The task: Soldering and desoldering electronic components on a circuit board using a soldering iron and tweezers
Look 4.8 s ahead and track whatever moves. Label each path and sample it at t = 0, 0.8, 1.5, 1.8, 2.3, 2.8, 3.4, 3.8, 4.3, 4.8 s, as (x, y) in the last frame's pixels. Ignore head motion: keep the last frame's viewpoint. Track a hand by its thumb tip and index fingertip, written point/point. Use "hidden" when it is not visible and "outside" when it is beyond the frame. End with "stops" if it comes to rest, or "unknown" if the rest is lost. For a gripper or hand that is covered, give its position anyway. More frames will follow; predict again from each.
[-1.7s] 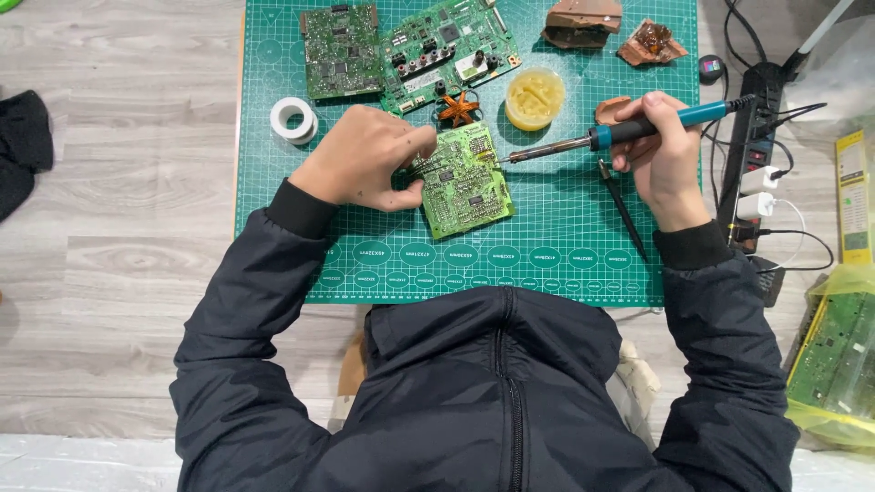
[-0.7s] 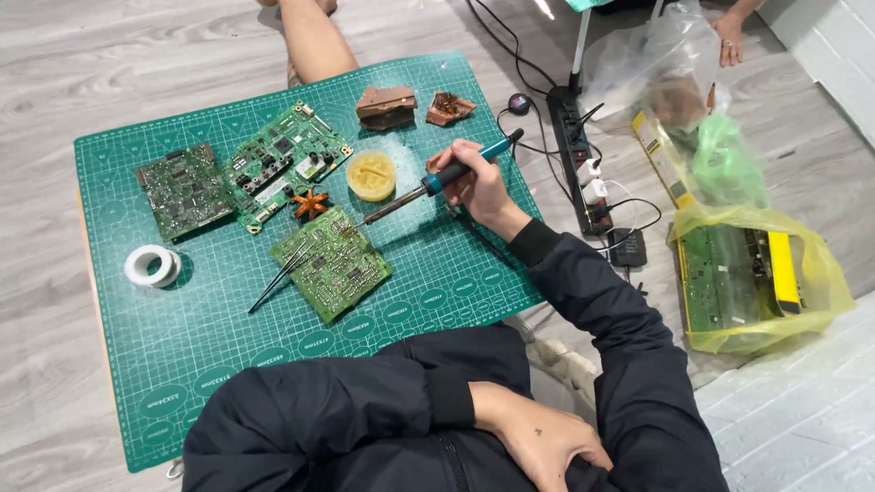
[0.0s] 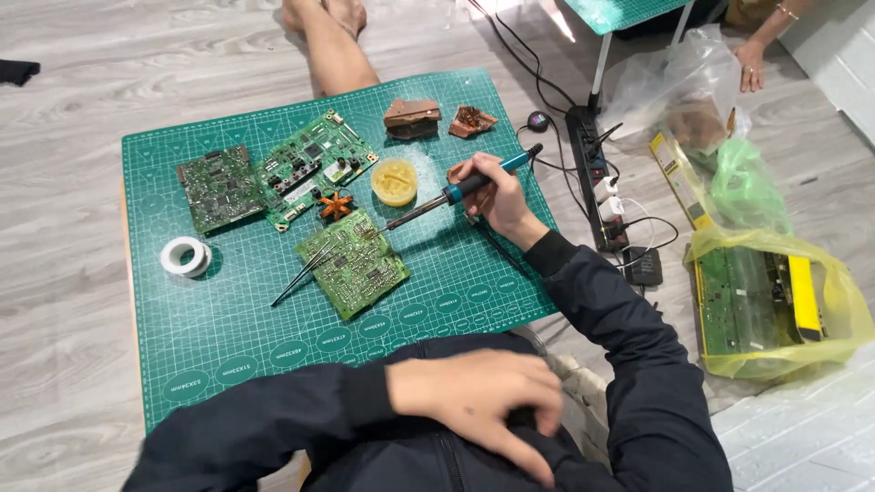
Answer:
teal soldering iron: (462, 189) (455, 186) (452, 192) (450, 189) (447, 188) (438, 190) (437, 191) (438, 191) (436, 192) (445, 190)
black tweezers: (299, 277) (299, 277) (296, 269) (290, 265) (279, 214) (292, 238) stops
left hand: (542, 475)/(533, 428) (289, 237)/(278, 238) (291, 281)/(283, 268) (287, 276)/(290, 266) (281, 229)/(279, 221) (295, 239)/(300, 238) stops
right hand: (481, 157)/(468, 179) (475, 152)/(451, 177) (466, 164)/(455, 181) (465, 161)/(452, 180) (462, 164)/(449, 178) (452, 170)/(441, 181) (450, 172)/(441, 181) (452, 171)/(441, 182) (450, 173)/(440, 183) (459, 169)/(449, 181)

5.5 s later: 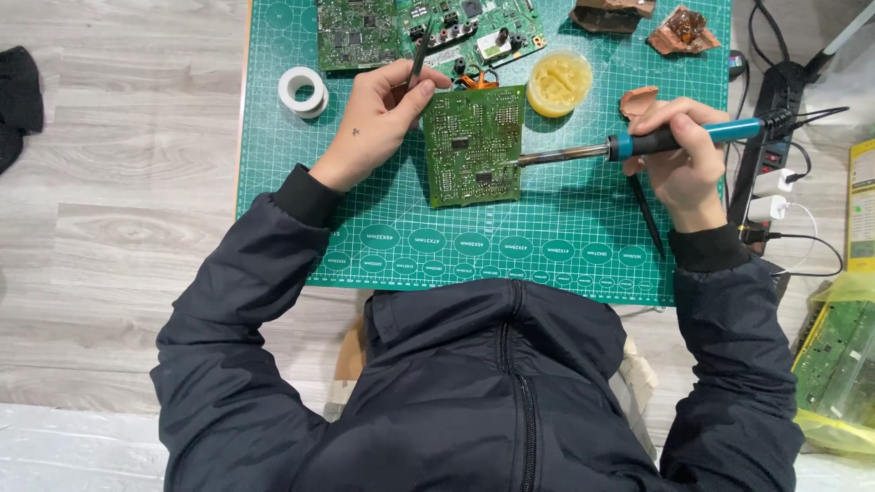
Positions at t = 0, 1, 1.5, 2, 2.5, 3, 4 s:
teal soldering iron: (633, 145) (593, 154) (596, 152) (599, 150) (601, 150) (603, 149) (709, 112)
right hand: (676, 119)/(647, 130) (621, 146)/(601, 143) (627, 144)/(607, 141) (628, 143)/(608, 138) (632, 142)/(610, 138) (636, 141)/(614, 137) (785, 93)/(729, 115)

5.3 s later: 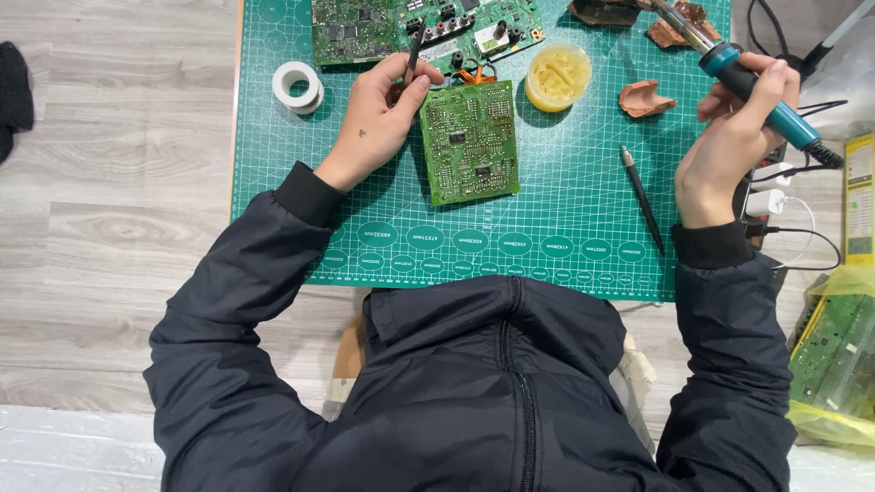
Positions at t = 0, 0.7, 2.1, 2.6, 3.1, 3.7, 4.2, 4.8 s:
teal soldering iron: (726, 67) (726, 67) (725, 68) (724, 67) (724, 68) (724, 68) (726, 68) (670, 117)
right hand: (782, 77)/(740, 65) (782, 78)/(742, 66) (778, 78)/(738, 68) (775, 78)/(736, 66) (772, 79)/(738, 67) (772, 80)/(737, 67) (781, 84)/(744, 66) (724, 90)/(691, 108)

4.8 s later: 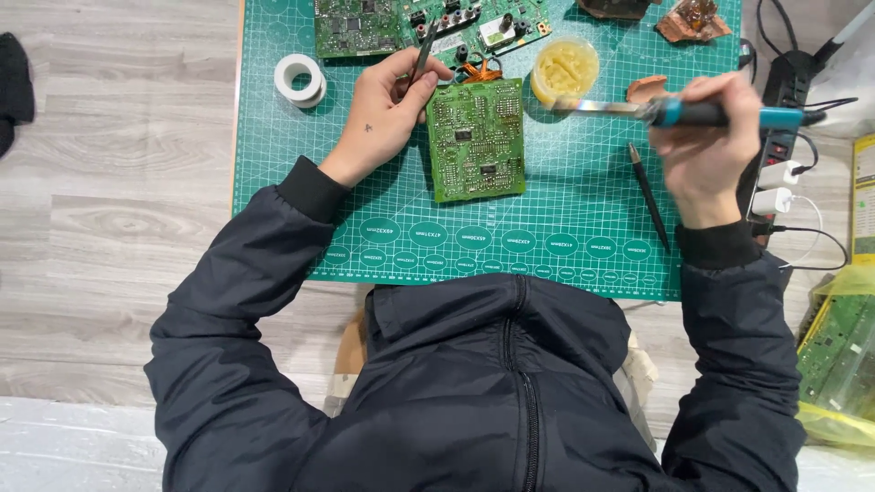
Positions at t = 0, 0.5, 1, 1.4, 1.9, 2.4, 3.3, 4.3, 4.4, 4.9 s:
teal soldering iron: (678, 112) (600, 163) (593, 167) (593, 168) (597, 166) (597, 165) (599, 167) (606, 166) stops
black tweezers: (421, 61) (415, 61) (415, 64) (417, 65) (419, 69) (423, 79) (437, 160) (440, 164) stops
left hand: (434, 78)/(448, 80) (436, 70)/(449, 69) (435, 70)/(448, 72) (436, 74)/(449, 72) (432, 76)/(446, 76) (427, 85)/(440, 76) (441, 166)/(452, 170) (434, 161)/(447, 166) stops
right hand: (734, 85)/(700, 103) (629, 146)/(610, 154) (621, 149)/(602, 157) (618, 154)/(601, 161) (625, 151)/(607, 158) (626, 147)/(607, 155) (628, 149)/(608, 156) (636, 146)/(617, 155) stops

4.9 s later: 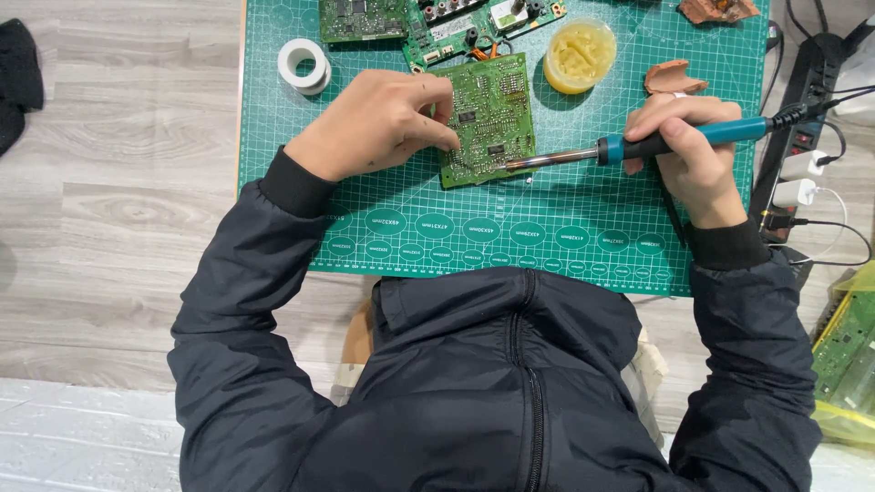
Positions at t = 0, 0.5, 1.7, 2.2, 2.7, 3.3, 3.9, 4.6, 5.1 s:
teal soldering iron: (625, 149) (615, 151) (602, 138) (601, 138) (611, 130) (617, 127) (617, 126) (620, 127) (626, 96)
black tweezers: (448, 149) (446, 148) (440, 126) (439, 124) (439, 124) (417, 52) (414, 48) (412, 52) (422, 37)
left hand: (436, 140)/(449, 147) (433, 138)/(448, 145) (432, 131)/(443, 137) (431, 126)/(443, 135) (428, 127)/(442, 134) (418, 43)/(424, 50) (404, 41)/(406, 42) (402, 55)/(406, 48) (414, 47)/(418, 33)
right hand: (661, 125)/(637, 137) (649, 130)/(626, 139) (631, 127)/(612, 129) (629, 129)/(610, 128) (645, 117)/(624, 120) (651, 112)/(630, 117) (652, 112)/(630, 114) (658, 112)/(633, 115) (672, 101)/(640, 97)

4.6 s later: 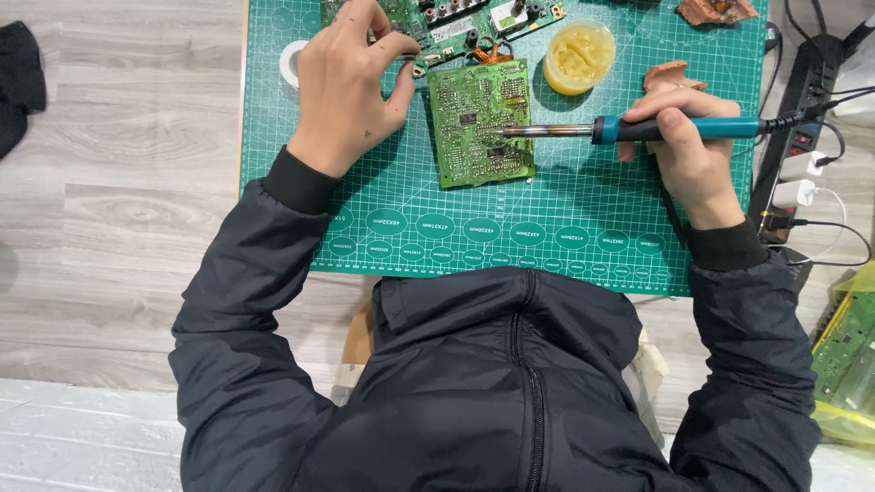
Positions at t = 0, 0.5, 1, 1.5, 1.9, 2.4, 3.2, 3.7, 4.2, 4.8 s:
teal soldering iron: (619, 130) (625, 99) (608, 102) stops
black tweezers: (413, 56) (423, 41) (425, 29) (427, 37) (426, 36) (426, 37) (432, 45) stops
left hand: (403, 59)/(407, 52) (415, 51)/(418, 38) (409, 39)/(412, 25) (411, 43)/(416, 36) (412, 46)/(414, 37) (412, 45)/(415, 37) (417, 51)/(419, 43) stops
right hand: (657, 115)/(632, 118) (671, 104)/(639, 100) (641, 106)/(619, 96) (638, 108)/(615, 101) (639, 105)/(616, 100) (638, 106)/(616, 102) (648, 100)/(625, 95) stops

